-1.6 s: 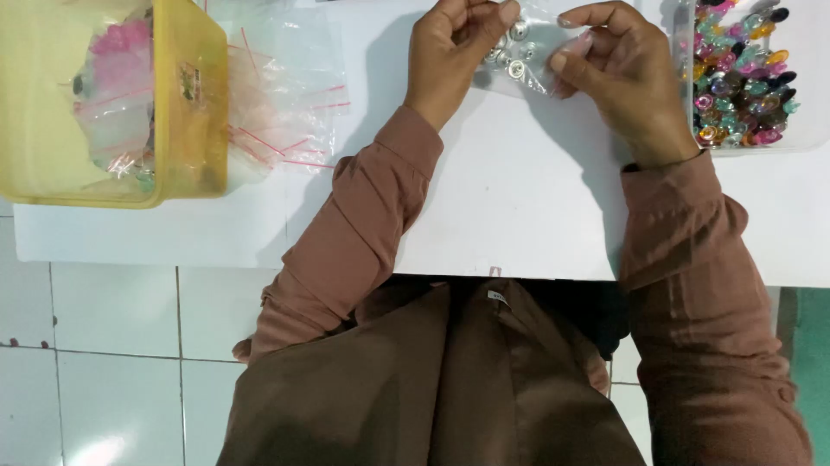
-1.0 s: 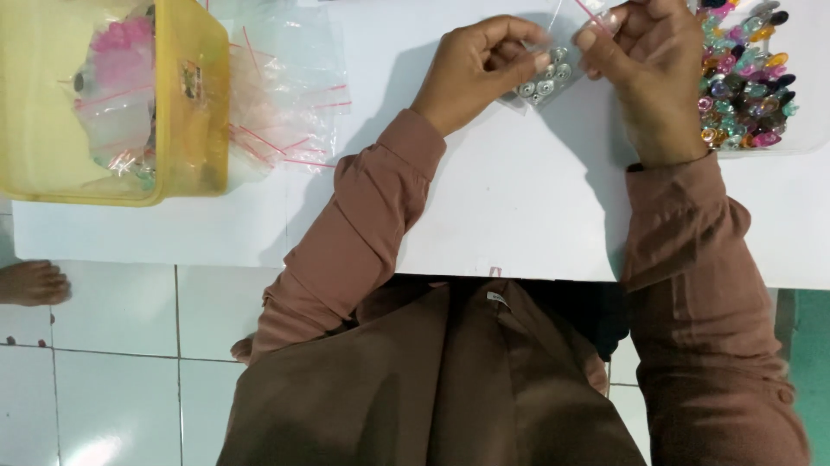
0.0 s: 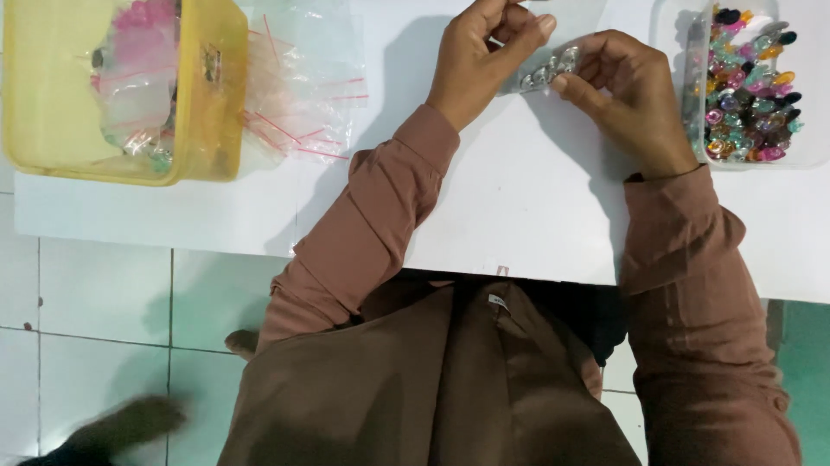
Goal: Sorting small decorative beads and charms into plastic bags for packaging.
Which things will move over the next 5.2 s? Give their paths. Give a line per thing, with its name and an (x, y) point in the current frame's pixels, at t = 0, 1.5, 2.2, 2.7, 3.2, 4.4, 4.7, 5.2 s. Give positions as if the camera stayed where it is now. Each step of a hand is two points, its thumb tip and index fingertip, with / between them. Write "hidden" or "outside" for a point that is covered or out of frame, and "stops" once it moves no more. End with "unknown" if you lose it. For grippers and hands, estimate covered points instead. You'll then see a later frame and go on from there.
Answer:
zip bag of silver beads: (551, 58) (146, 63) stops
bunch of teal beads: hidden hidden hidden hidden hidden hidden (670, 63) (550, 67)
right hand: (551, 80)/(561, 60) (455, 149)/(446, 116) (734, 119)/(728, 91) (732, 69)/(716, 37) (766, 51)/(762, 47) (780, 75)/(797, 49) (667, 74)/(669, 52) (563, 86)/(557, 47)

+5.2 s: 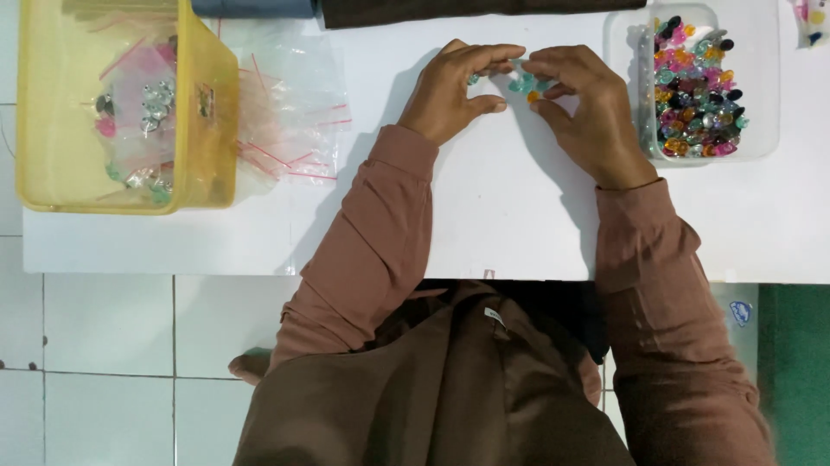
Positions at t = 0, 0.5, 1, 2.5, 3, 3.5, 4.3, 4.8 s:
bunch of teal beads: (521, 82) (509, 86) (513, 90) (514, 89) (514, 89) (514, 89) (514, 89) (509, 93)
orange bead: (533, 96) (520, 98) (514, 104) hidden hidden hidden hidden hidden
left hand: (503, 110)/(521, 47) (502, 106)/(520, 58) (508, 110)/(529, 59) (669, 65)/(684, 81) (690, 64)/(708, 75) (679, 57)/(707, 14) (515, 117)/(526, 37) (490, 82)/(512, 52)
right hand: (533, 98)/(523, 64) (526, 102)/(516, 66) (523, 103)/(517, 77) (734, 110)/(713, 93) (745, 112)/(718, 74) (739, 70)/(713, 49) (547, 84)/(522, 58) (535, 93)/(516, 71)

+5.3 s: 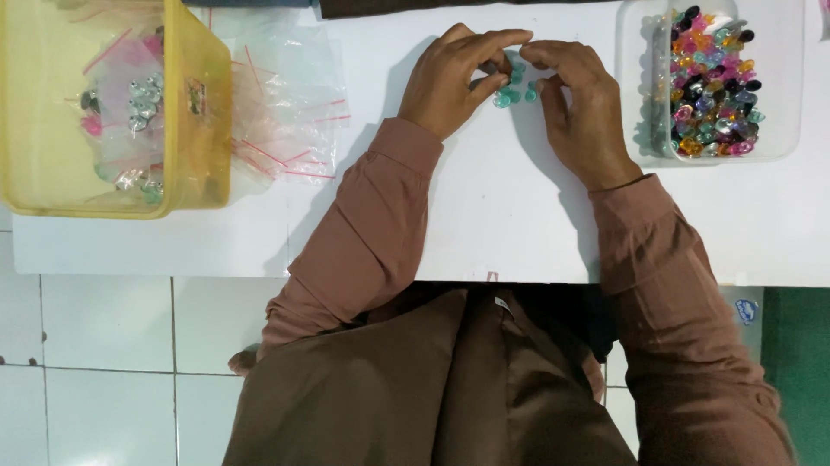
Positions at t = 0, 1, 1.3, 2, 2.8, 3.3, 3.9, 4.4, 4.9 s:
left hand: (503, 77)/(527, 34) (678, 95)/(680, 124) (678, 83)/(683, 119) (595, 54)/(620, 44) (521, 114)/(542, 44) (512, 99)/(536, 48) (500, 102)/(524, 49) (495, 106)/(515, 51) (494, 101)/(515, 53)
right hand: (550, 81)/(526, 54) (733, 128)/(719, 125) (722, 129)/(722, 121) (671, 72)/(664, 58) (542, 110)/(532, 72) (535, 100)/(537, 85) (549, 90)/(548, 66) (545, 80)/(531, 70) (516, 84)/(514, 70)

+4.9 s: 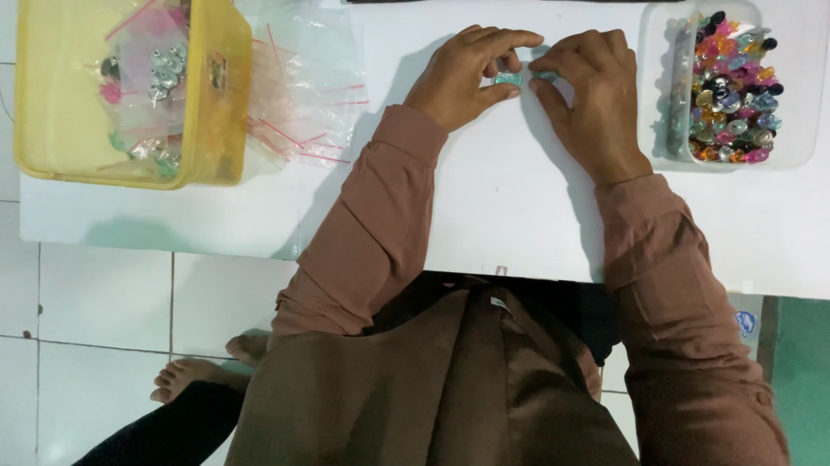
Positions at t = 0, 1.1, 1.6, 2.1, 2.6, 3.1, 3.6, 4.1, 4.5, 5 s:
bunch of teal beads: (519, 78) (544, 78) (543, 75) (546, 78) (558, 74) (552, 70) (538, 72) (537, 74) (531, 80) (531, 80)
left hand: (513, 93)/(539, 45) (519, 78)/(547, 43) (516, 77)/(545, 37) (522, 68)/(546, 34) (552, 92)/(561, 59) (541, 93)/(542, 80) (521, 64)/(532, 52) (524, 62)/(535, 44) (411, 71)/(426, 31) (302, 95)/(298, 51)
right hand: (537, 77)/(537, 63) (585, 79)/(581, 45) (567, 82)/(554, 58) (583, 80)/(572, 43) (581, 84)/(581, 51) (588, 75)/(588, 52) (567, 72)/(558, 48) (570, 72)/(562, 50) (515, 82)/(507, 65) (345, 121)/(336, 72)

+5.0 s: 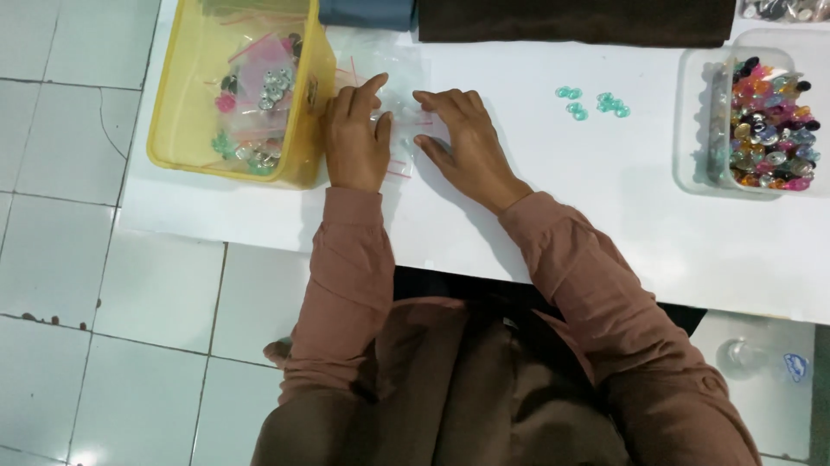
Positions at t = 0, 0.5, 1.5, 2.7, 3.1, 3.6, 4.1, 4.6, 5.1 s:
small clear zip bag: (397, 123) (575, 36) (583, 84) (567, 81) (567, 70) (551, 53) (569, 74) (555, 56) (559, 61)
left hand: (381, 114)/(386, 76) (525, 20)/(518, 3) (580, 63)/(587, 64) (580, 93)/(596, 39) (569, 90)/(589, 40) (573, 73)/(565, 27) (588, 94)/(585, 50) (582, 72)/(568, 36) (586, 78)/(574, 41)
right hand: (419, 135)/(418, 94) (572, 45)/(576, 44) (612, 66)/(639, 34) (577, 86)/(577, 73) (595, 78)/(588, 62) (638, 58)/(637, 39) (602, 78)/(598, 59) (616, 118)/(617, 83) (599, 101)/(594, 77)

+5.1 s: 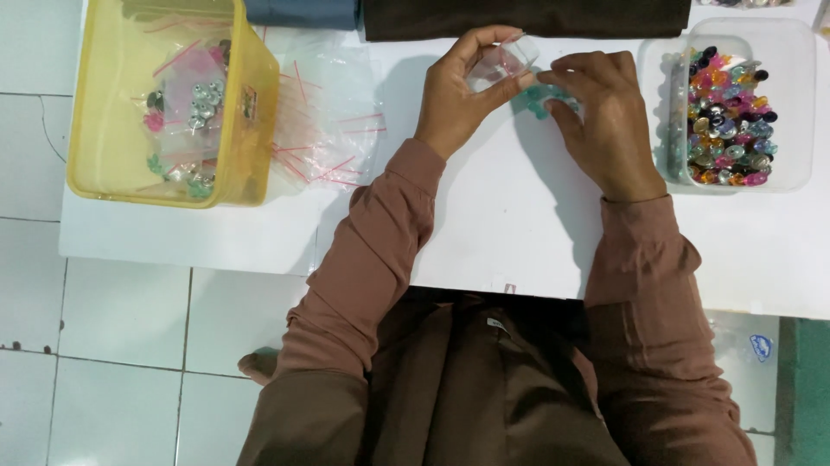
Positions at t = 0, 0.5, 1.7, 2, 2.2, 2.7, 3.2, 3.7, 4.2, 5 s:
small clear zip bag: (503, 62) (506, 66) (508, 48) (501, 53) (500, 58) (519, 82) (519, 97) (518, 98) (522, 96) (514, 73)
left hand: (532, 79)/(517, 40) (533, 89)/(521, 43) (516, 57)/(511, 26) (509, 53)/(501, 10) (508, 55)/(507, 16) (522, 71)/(539, 36) (539, 93)/(548, 54) (535, 95)/(539, 51) (530, 83)/(547, 32) (508, 54)/(519, 37)
right hand: (551, 100)/(543, 76) (562, 77)/(558, 61) (572, 100)/(562, 65) (568, 108)/(556, 77) (569, 105)/(561, 80) (579, 81)/(571, 66) (560, 43)/(558, 30) (553, 57)/(536, 48) (544, 66)/(552, 53) (545, 82)/(535, 82)

